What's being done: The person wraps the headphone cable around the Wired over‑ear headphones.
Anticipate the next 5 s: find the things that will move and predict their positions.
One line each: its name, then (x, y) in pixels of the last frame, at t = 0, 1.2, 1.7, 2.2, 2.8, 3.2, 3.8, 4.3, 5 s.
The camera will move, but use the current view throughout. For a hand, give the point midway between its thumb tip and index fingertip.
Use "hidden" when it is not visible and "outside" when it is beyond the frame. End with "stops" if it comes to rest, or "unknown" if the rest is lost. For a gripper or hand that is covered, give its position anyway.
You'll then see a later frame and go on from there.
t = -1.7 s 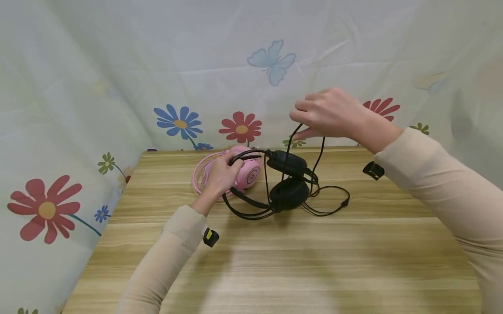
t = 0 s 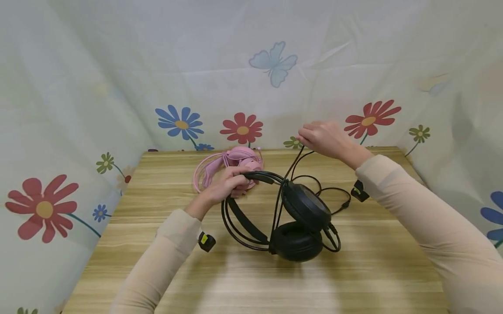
black wired over-ear headphones: hidden (272, 164) (255, 152) (254, 154) (246, 152) (259, 164) (266, 172) (269, 181) (274, 194)

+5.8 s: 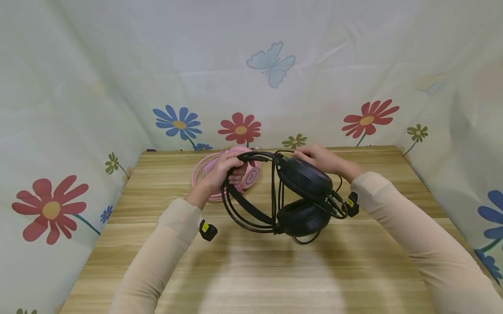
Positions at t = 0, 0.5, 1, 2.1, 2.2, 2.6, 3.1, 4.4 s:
black wired over-ear headphones: (280, 194) (278, 178) (270, 159) (250, 156) (251, 157) (251, 160) (253, 154) (271, 177)
left hand: (251, 165) (244, 156) (236, 151) (222, 153) (223, 154) (225, 153) (225, 150) (252, 153)

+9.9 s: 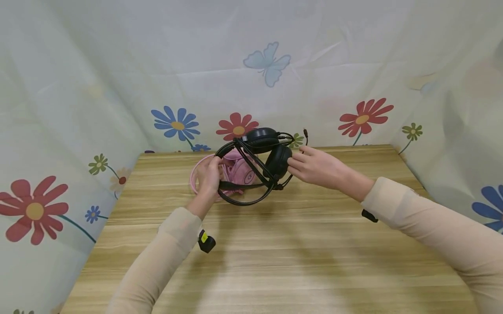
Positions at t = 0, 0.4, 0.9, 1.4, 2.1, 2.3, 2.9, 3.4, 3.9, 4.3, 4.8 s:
black wired over-ear headphones: (255, 166) (261, 170) (263, 173) (263, 173) (265, 174) (266, 174) (269, 178) (268, 178) (269, 182) (268, 184) (264, 181)
left hand: (227, 163) (236, 165) (238, 166) (238, 167) (240, 168) (241, 168) (244, 170) (243, 172) (246, 173) (245, 174) (240, 173)
right hand: (298, 166) (297, 163) (290, 169) (285, 176) (287, 175) (289, 169) (287, 173) (285, 180) (287, 176) (288, 180) (289, 189)

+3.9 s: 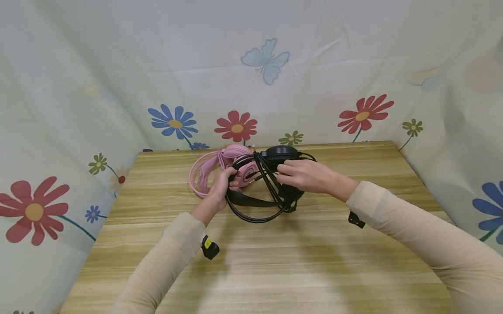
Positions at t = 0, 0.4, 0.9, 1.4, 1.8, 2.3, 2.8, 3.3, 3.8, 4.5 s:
black wired over-ear headphones: (266, 182) (265, 184) (262, 181) (262, 180) (264, 183) (268, 186) (273, 186) (285, 174) (306, 163) (312, 165)
left hand: (243, 173) (243, 174) (238, 172) (238, 172) (240, 173) (245, 175) (251, 171) (238, 169) (229, 179) (228, 183)
right hand: (284, 176) (285, 180) (287, 188) (287, 191) (290, 196) (292, 201) (296, 202) (304, 189) (316, 178) (318, 175)

